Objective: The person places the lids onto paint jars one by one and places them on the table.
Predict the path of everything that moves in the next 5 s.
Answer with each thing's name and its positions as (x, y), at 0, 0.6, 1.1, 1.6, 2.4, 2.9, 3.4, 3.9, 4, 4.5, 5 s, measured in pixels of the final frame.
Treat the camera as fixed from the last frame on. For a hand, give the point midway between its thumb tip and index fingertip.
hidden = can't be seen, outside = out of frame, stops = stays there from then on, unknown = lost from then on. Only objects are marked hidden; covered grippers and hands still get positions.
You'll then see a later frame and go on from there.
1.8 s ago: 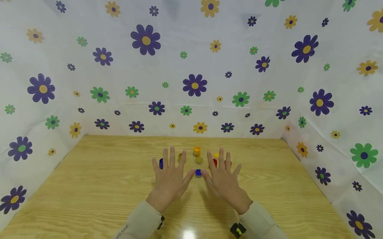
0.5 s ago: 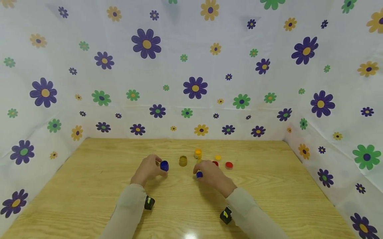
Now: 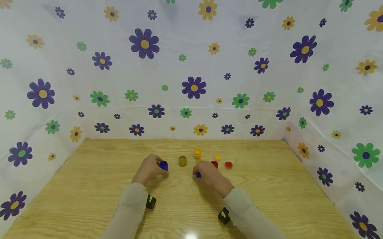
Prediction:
blue paint jar: (163, 166) (165, 164) (172, 168) (179, 171) (184, 174) (187, 178) (187, 179) (187, 181) stops
blue jar lid: (198, 175) (197, 175) (201, 173) (203, 171) (200, 169) (194, 174) (193, 176) (193, 179) stops
left hand: (162, 165) (162, 164) (170, 168) (177, 170) (182, 173) (185, 177) (186, 179) (186, 181) stops
right hand: (190, 173) (187, 173) (189, 170) (191, 169) (189, 167) (185, 172) (184, 174) (184, 177) stops

